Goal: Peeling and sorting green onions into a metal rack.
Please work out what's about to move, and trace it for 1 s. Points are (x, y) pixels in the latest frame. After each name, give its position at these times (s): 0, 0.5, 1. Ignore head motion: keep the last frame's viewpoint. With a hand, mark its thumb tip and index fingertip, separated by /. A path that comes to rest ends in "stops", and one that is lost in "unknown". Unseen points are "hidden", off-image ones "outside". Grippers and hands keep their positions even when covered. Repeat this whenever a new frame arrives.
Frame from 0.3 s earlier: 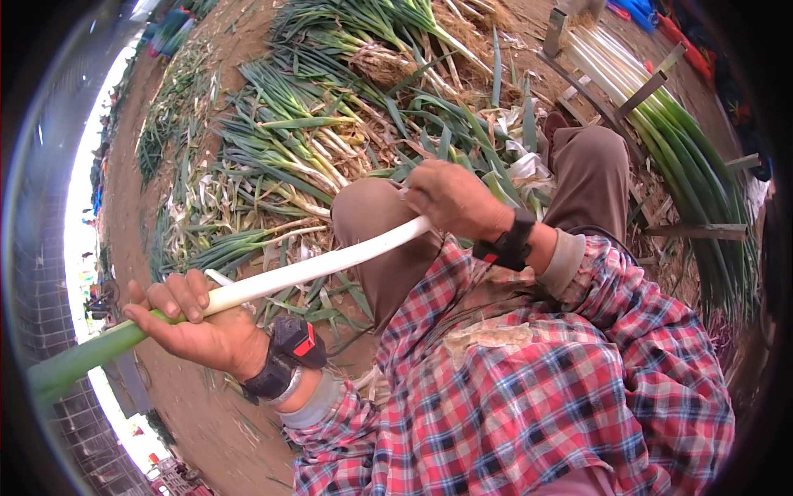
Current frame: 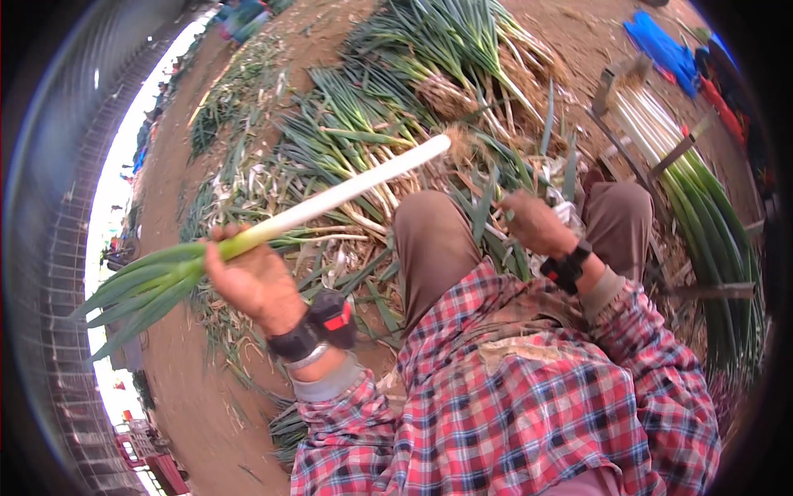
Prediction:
peeled green onion: (273, 227) (463, 121) hidden
left hand: (207, 239)/(216, 233) (359, 140)/(375, 114) (417, 264)/(417, 247)
right hand: (509, 225)/(503, 212) (437, 139)/(400, 108) unknown

